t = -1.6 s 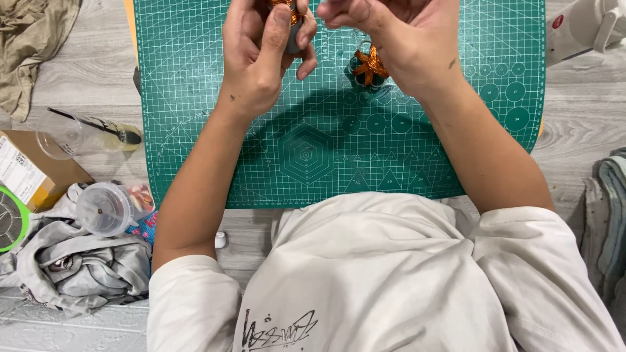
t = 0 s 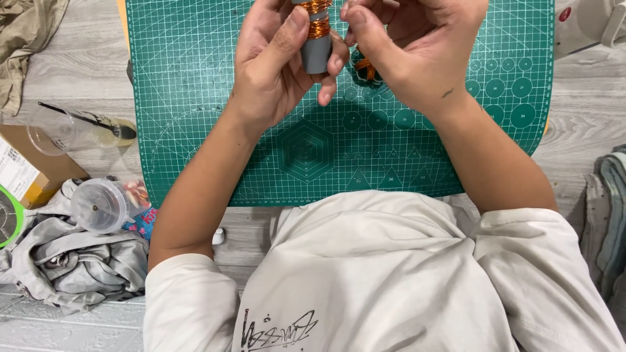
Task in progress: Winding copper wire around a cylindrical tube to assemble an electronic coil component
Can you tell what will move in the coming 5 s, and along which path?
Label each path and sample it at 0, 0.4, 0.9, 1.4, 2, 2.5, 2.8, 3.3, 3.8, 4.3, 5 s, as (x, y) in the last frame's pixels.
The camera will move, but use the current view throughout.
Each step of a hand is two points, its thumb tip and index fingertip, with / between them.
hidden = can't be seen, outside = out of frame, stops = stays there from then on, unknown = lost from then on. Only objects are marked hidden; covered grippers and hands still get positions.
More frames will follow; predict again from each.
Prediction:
gray tube wound with copper wire: (315, 22) (315, 27) (316, 27) (315, 27) (318, 28) (312, 14) (314, 15) (321, 16) (313, 14) (322, 17) (301, 5)
left hand: (301, 20)/outside (301, 19)/(320, 1) (301, 20)/(323, 1) (302, 21)/outside (310, 30)/outside (303, 26)/outside (307, 31)/outside (319, 37)/outside (305, 28)/outside (312, 26)/outside outside

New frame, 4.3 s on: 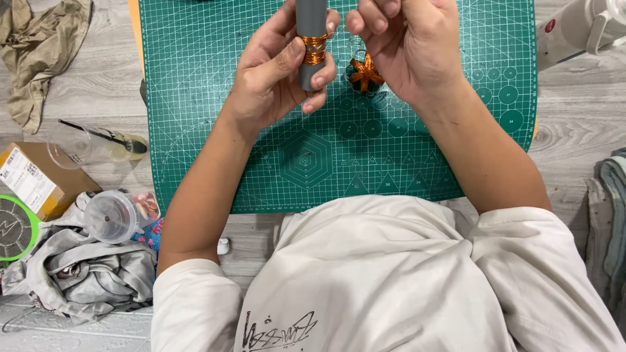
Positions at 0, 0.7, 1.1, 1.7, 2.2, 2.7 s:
gray tube wound with copper wire: (312, 37) (292, 28) (297, 30) (306, 22) (311, 28) (309, 34)
left hand: (303, 46)/(325, 3) (280, 22)/(304, 7) (286, 26)/(312, 13) (295, 18)/(317, 3) (321, 38)/(333, 18) (313, 54)/(337, 25)
right hand: outside/(396, 9) (355, 4)/(346, 20) (355, 8)/(347, 30) (363, 1)/(356, 25) outside/(362, 18) (346, 8)/outside

